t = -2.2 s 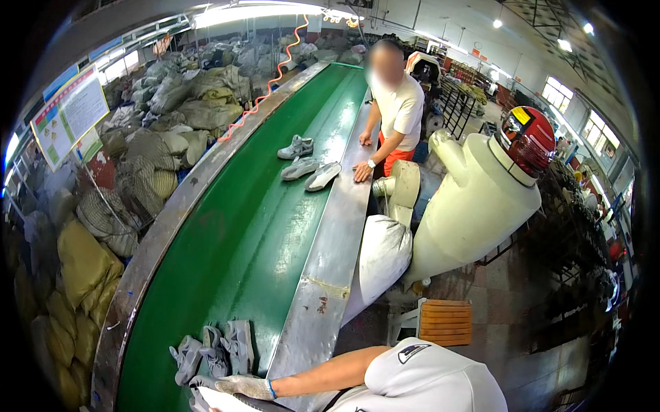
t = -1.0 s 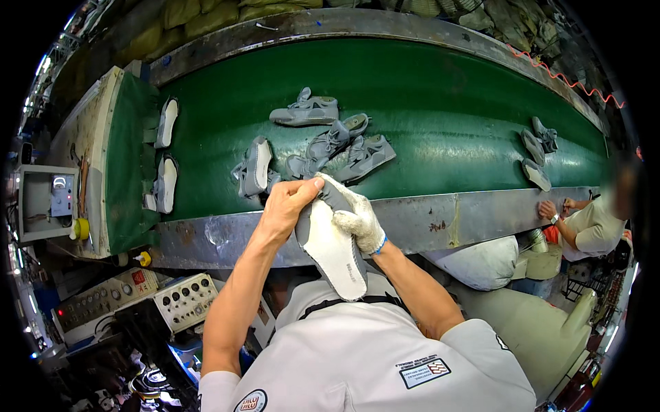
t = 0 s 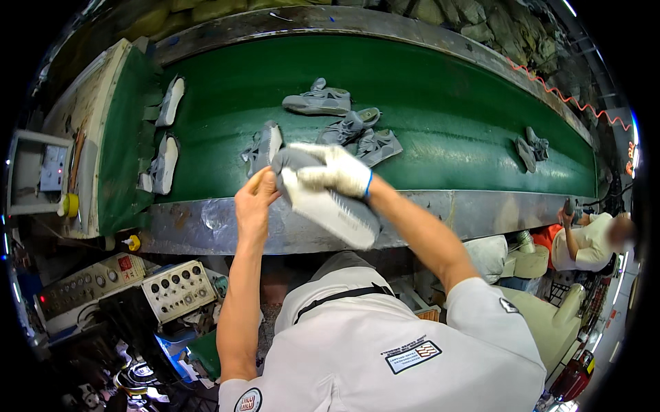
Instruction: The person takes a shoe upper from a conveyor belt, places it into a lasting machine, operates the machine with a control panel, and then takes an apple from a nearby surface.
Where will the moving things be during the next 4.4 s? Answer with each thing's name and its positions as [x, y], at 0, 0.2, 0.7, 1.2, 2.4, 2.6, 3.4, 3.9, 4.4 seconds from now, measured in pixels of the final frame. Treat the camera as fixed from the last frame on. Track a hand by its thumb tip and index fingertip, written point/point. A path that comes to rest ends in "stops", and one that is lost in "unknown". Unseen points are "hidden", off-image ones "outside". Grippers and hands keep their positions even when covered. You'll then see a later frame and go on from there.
grey sneaker upper on last: [324, 198] [335, 136] [354, 132] [354, 132] hidden hidden hidden hidden hidden
grey sneaker upper on last: [163, 164] [163, 164] [163, 164] [166, 168] [155, 369] [157, 371] [153, 370] [154, 367] [157, 365]
left hand: [269, 173]/[272, 169] [215, 241]/[216, 235] [188, 355]/[182, 354] [190, 361]/[191, 364] [161, 371]/[161, 367] [164, 373]/[164, 372] [164, 373]/[162, 362] stops
right hand: [300, 177]/[291, 151] [287, 129]/[303, 102] [250, 225]/[256, 212] [173, 169]/[191, 164] [148, 355]/[154, 350] [148, 358]/[150, 354] stops

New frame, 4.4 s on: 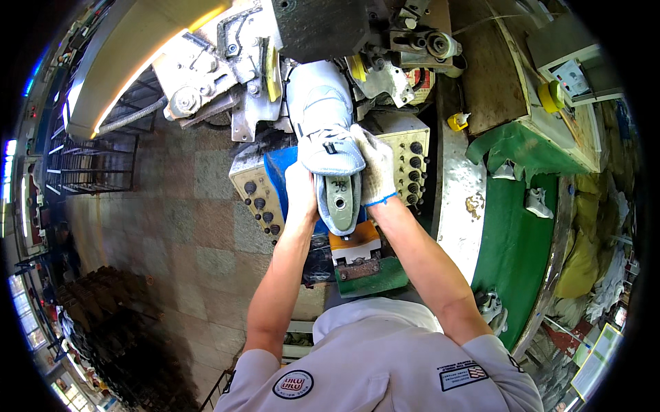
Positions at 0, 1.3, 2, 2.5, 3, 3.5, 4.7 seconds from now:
grey sneaker upper on last: [327, 142] [338, 177] [319, 160] [305, 148] [295, 141] [335, 211] [335, 211]
grey sneaker upper on last: [537, 203] [537, 203] [534, 209] [535, 218] [471, 221] [433, 223] [334, 243]
left hand: [308, 149]/[326, 148] [298, 182]/[284, 175] [300, 153]/[278, 143] [288, 167]/[275, 167] [322, 178]/[300, 177] [282, 245]/[274, 231] [280, 241]/[305, 227]
right hand: [356, 129]/[344, 127] [468, 213]/[460, 211] [528, 201]/[523, 217] [527, 230]/[518, 215] [467, 216]/[446, 212] [452, 229]/[435, 224] [361, 246]/[364, 196]

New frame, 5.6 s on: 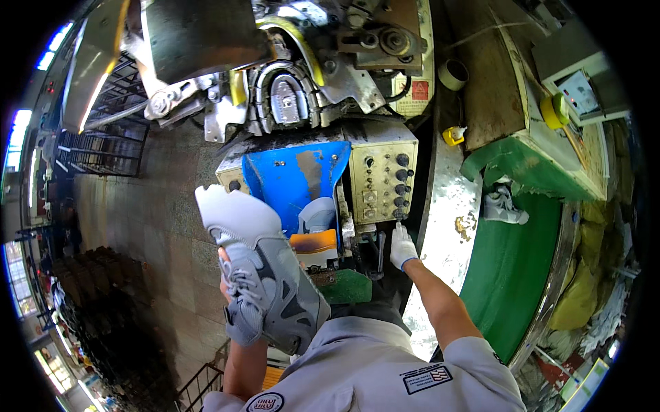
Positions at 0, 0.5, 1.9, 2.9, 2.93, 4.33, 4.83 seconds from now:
grey sneaker upper on last: [318, 216] hidden hidden hidden hidden [257, 278] [450, 267]
grey sneaker upper on last: [263, 270] [314, 216] [295, 146] [300, 158] [300, 158] [300, 158] [290, 139]
left hand: [206, 256]/[239, 239] [269, 196]/[303, 200] [264, 152]/[294, 152] [300, 207]/[289, 199] [306, 220]/[293, 209] [254, 290]/[231, 263] [318, 174]/[272, 156]
right hand: [395, 247]/[396, 229] [342, 213]/[340, 198] [316, 150]/[315, 137] [381, 170]/[373, 160] [389, 180]/[382, 169] [380, 271]/[386, 211] [458, 244]/[455, 230]

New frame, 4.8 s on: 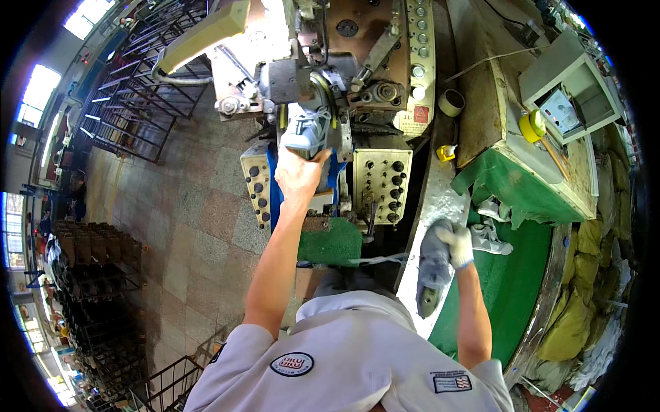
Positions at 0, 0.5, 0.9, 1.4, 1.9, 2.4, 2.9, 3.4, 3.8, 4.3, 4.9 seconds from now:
grey sneaker upper on last: [434, 266] [485, 325] stops
grey sneaker upper on last: [307, 129] [350, 191] [438, 238] [452, 273] [458, 309] hidden hidden hidden hidden hidden hidden
grey sneaker upper on last: [489, 240] [489, 240] [489, 240] [489, 240] [489, 240] [481, 246] [383, 200] [312, 138] [306, 132] [308, 136] [305, 146]
left hand: [324, 154]/[292, 137] [322, 214]/[350, 189] [388, 209]/[392, 216] [488, 245]/[487, 242] [443, 238]/[436, 233] [385, 236]/[382, 235] [356, 162]/[357, 162] [286, 131]/[280, 120] [288, 136]/[307, 136] [290, 139]/[306, 142] [280, 145]/[294, 152]
right hand: [438, 232]/[437, 224] [460, 237]/[459, 221] [478, 229]/[463, 199] [480, 254]/[469, 245] [475, 271]/[472, 281] [481, 247]/[480, 245] [402, 190]/[390, 183] [333, 129]/[328, 124] [327, 124]/[323, 123] [328, 129]/[318, 139] [360, 152]/[354, 154]

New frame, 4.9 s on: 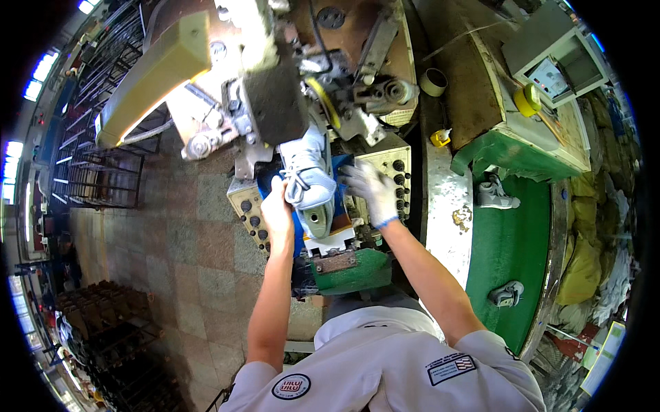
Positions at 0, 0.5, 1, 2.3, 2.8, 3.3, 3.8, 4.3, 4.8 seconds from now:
grey sneaker upper on last: [308, 177] [320, 178] [303, 172] [300, 231] [300, 231] [300, 231] [300, 231] [317, 244] [324, 249]
grey sneaker upper on last: [496, 195] [496, 195] [494, 208] [343, 203] [309, 161] [306, 160] [307, 162] [302, 175] [302, 175]
left hand: [277, 179]/[292, 182] [298, 192]/[281, 179] [287, 194]/[267, 185] [296, 175]/[296, 161] [279, 155]/[269, 144] [287, 164]/[307, 165] [290, 166]/[306, 167] [328, 257]/[310, 235] [334, 247]/[313, 245]
right hand: [367, 167]/[358, 167] [481, 220]/[475, 225] [494, 209]/[489, 208] [362, 182]/[352, 168] [334, 146]/[324, 139] [331, 150]/[324, 151] [327, 156]/[322, 161] [412, 190]/[397, 181] [409, 198]/[406, 187]

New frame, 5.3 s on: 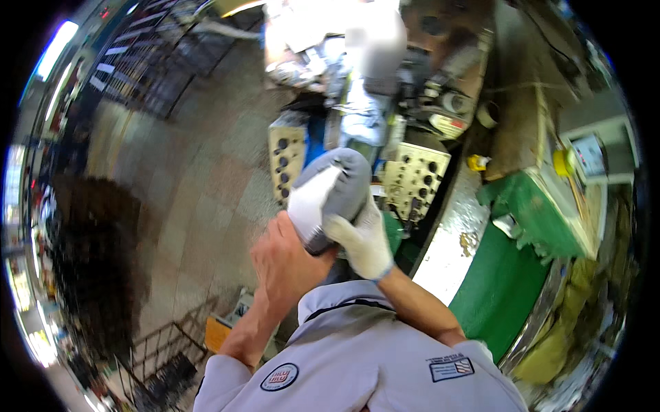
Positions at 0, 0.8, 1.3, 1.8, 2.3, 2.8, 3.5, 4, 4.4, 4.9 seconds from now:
grey sneaker upper on last: [328, 198] [471, 302] stops
grey sneaker upper on last: [363, 115] [320, 122] [319, 190] [319, 190] [319, 190] hidden hidden [318, 199] [335, 199] [342, 220]
grey sneaker upper on last: [506, 225] [506, 225] [500, 230] [437, 200] [377, 121] [369, 111] [373, 112] [366, 121] stops
left hand: [330, 246]/[294, 221] [333, 136]/[323, 121] [280, 177]/[275, 177] [413, 165]/[408, 166] [346, 119]/[333, 102] [343, 117]/[357, 125] [348, 119]/[362, 125] [343, 200]/[332, 183] [344, 205]/[331, 194] [322, 189]/[333, 187]
right hand: [338, 215]/[353, 177] [490, 247]/[487, 257] [498, 229]/[494, 225] [432, 206]/[419, 195] [393, 122]/[390, 113] [385, 119]/[378, 116] [381, 124]/[377, 129] [437, 179]/[428, 175] [447, 210]/[444, 203] [376, 192]/[363, 170]

